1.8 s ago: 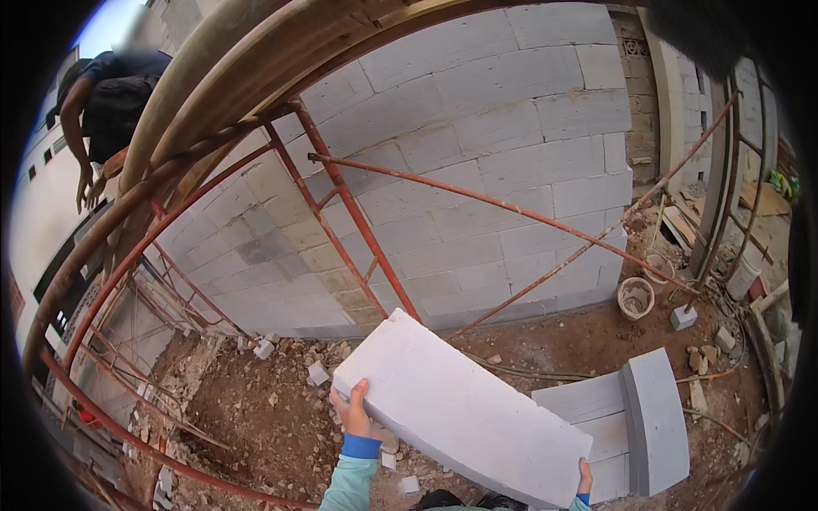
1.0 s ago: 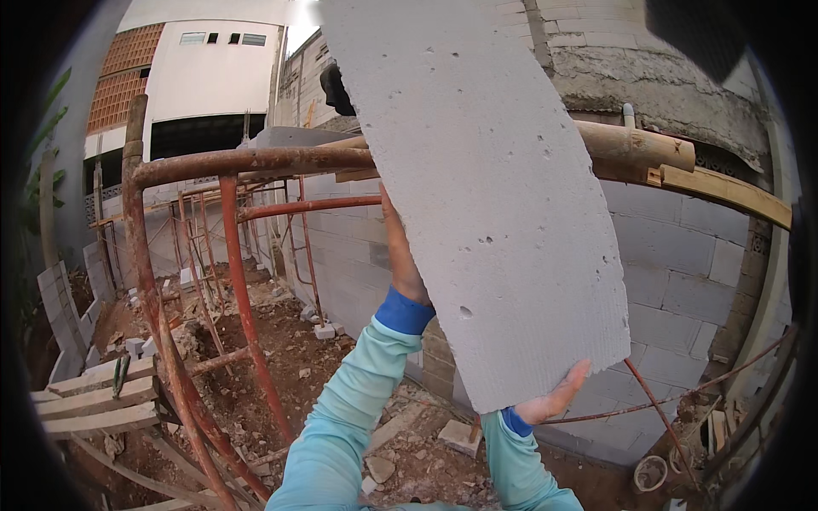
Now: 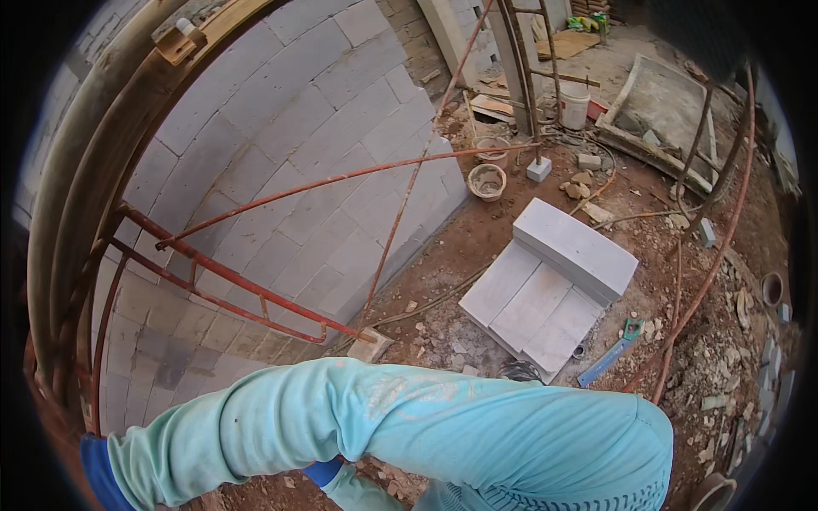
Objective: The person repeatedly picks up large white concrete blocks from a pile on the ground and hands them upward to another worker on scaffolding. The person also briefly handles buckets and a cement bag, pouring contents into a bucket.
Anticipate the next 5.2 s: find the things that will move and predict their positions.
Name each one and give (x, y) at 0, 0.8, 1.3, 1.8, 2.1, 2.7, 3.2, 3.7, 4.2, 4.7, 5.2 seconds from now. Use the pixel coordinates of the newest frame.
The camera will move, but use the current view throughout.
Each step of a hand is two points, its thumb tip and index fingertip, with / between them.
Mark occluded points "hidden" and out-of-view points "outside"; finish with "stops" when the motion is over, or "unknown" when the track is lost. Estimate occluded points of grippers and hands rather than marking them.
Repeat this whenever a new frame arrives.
large white pitted concrete block: (576, 245) (576, 245) (562, 252) (551, 254) (534, 267) (502, 306) (385, 310) (168, 257) (86, 277) hidden hidden
left hand: (247, 452)/(235, 437) (477, 286)/(476, 294) (515, 239)/(501, 241) (506, 254)/(496, 259) (498, 262)/(484, 263) (437, 361)/(427, 364) (292, 390)/(281, 387) (203, 445)/(167, 397) unknown
right hand: (66, 423)/(39, 357) (635, 329)/(628, 340) (639, 298)/(632, 302) (632, 321)/(625, 321) (609, 354)/(600, 353) (593, 360)/(588, 367) (552, 271)/(530, 265) (454, 249)/(422, 234) (189, 328)/(162, 298) (50, 391)/(71, 296) (199, 354)/(189, 312)

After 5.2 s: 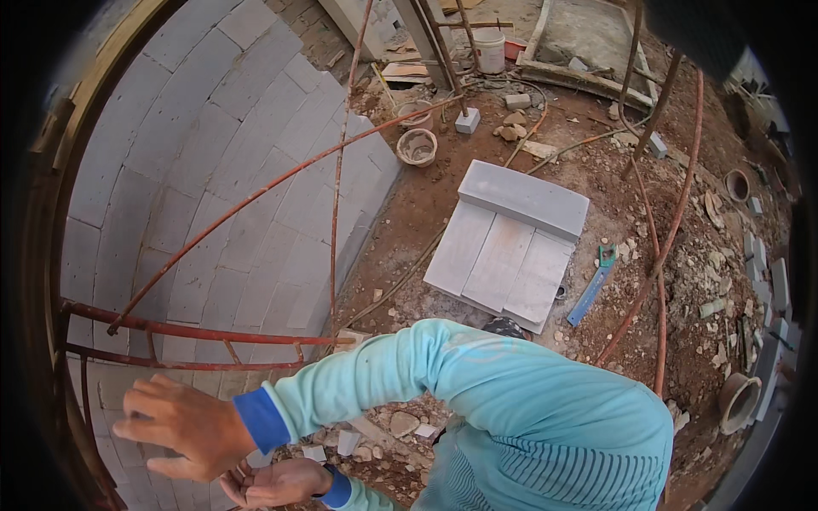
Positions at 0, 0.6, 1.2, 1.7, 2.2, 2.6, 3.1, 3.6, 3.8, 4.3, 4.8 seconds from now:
large grey-white concrete block: (524, 198) (524, 198) (517, 215) (504, 232) (490, 319) (486, 306) (492, 295) (456, 336) (385, 350) hidden hidden
left hand: (248, 497)/(219, 483) (442, 276)/(443, 279) (458, 191)/(438, 193) (446, 228)/(432, 229) (401, 327)/(413, 329) (409, 301)/(415, 309) (432, 269)/(412, 284) (371, 360)/(355, 372) (314, 408)/(292, 424) outside unknown
right hand: (162, 469)/(129, 427) (592, 275)/(588, 287) (564, 207)/(576, 224) (571, 238)/(581, 248) (583, 299)/(568, 309) (572, 296)/(564, 306) (566, 289)/(561, 297) (548, 291)/(537, 299) (506, 266)/(491, 275) (355, 279)/(307, 276) unknown

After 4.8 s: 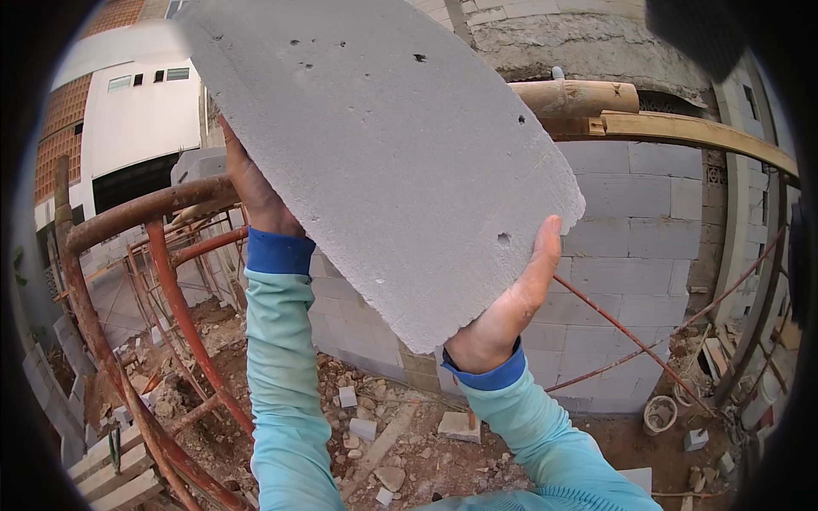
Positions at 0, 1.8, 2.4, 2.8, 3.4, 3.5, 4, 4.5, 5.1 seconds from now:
medium cut white concrete block: outside outside outside outside outside outside (602, 501) (608, 495) (608, 490)
left hand: (224, 125)/(269, 98) outside outside outside outside outside outside outside/(567, 489) outside/(569, 487)
right hand: (564, 230)/(518, 192) outside outside outside outside outside outside outside outside

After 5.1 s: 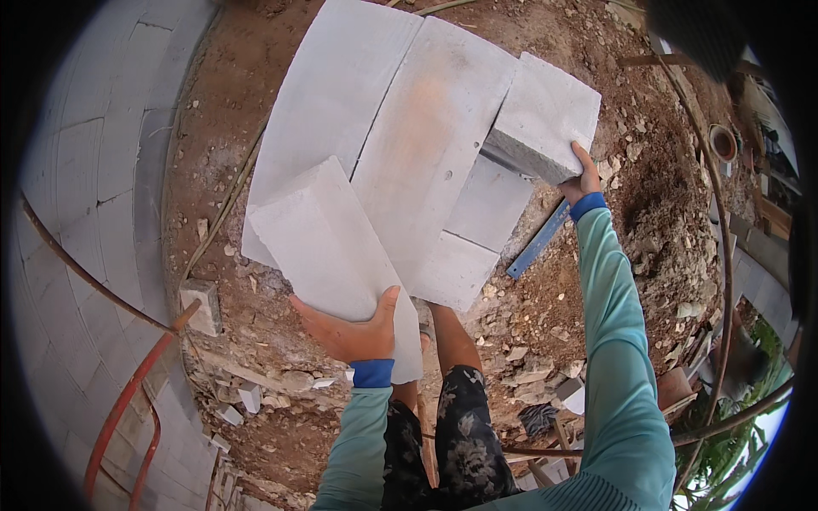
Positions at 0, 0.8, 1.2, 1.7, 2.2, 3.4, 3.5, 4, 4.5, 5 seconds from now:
medium cut white concrete block: (335, 255) (280, 398) (282, 497) outside outside hidden hidden hidden hidden hidden
small square white concrete block: (547, 115) (455, 362) hidden hidden hidden hidden hidden hidden hidden hidden
left hand: (385, 290)/(291, 295) (314, 430)/(252, 418) outside outside outside unknown
right hand: (575, 140)/(563, 139) (479, 386)/(469, 354) unknown

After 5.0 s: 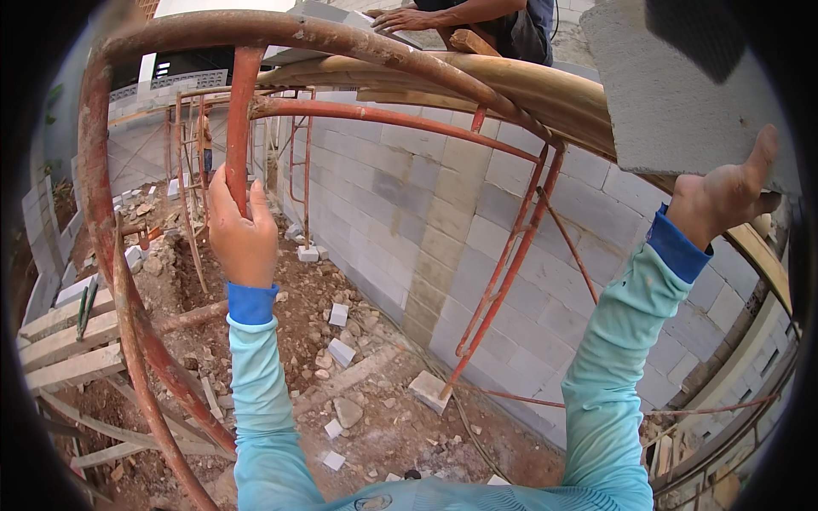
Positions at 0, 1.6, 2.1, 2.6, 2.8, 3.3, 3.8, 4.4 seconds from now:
large white block with orange stain: outside outside outside outside outside outside outside (526, 510)
left hand: (251, 181)/(222, 162) (253, 186)/(226, 176) (443, 363)/(438, 355) (440, 492)/(424, 499) (435, 506)/outside outside (436, 500)/outside (432, 506)/outside

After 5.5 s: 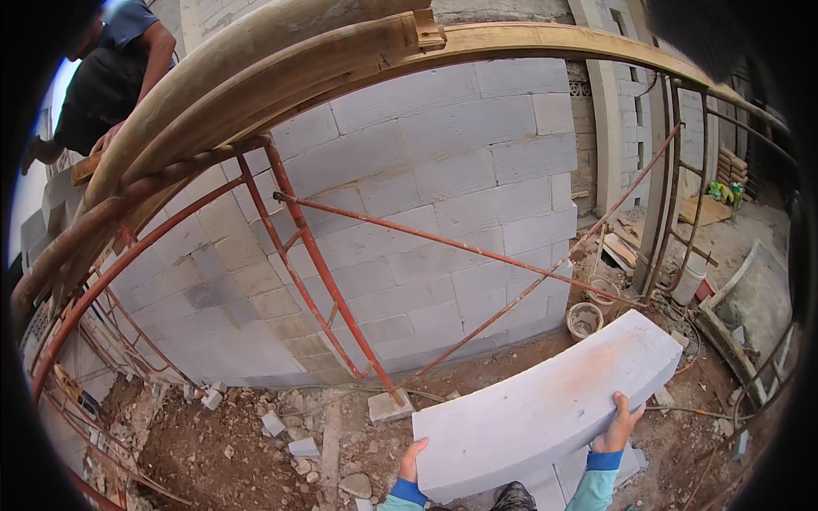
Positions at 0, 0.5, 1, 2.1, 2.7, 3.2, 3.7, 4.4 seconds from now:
large white block with orange stain: (550, 409) (553, 332) (152, 183) hidden hidden hidden hidden hidden
large smooth white concrete block: (554, 416) (554, 416) (554, 416) (554, 416) (554, 416) (539, 424) (541, 446) (533, 446)
left hand: (423, 439)/(437, 436) (316, 424)/(337, 393) (128, 416)/(134, 371) (284, 293)/(307, 259) (469, 453)/(471, 466) (494, 425)/(497, 429) (472, 456)/(477, 464) (469, 487)/(475, 495)
right hand: (621, 396)/(640, 390) (762, 319)/(733, 270) unknown

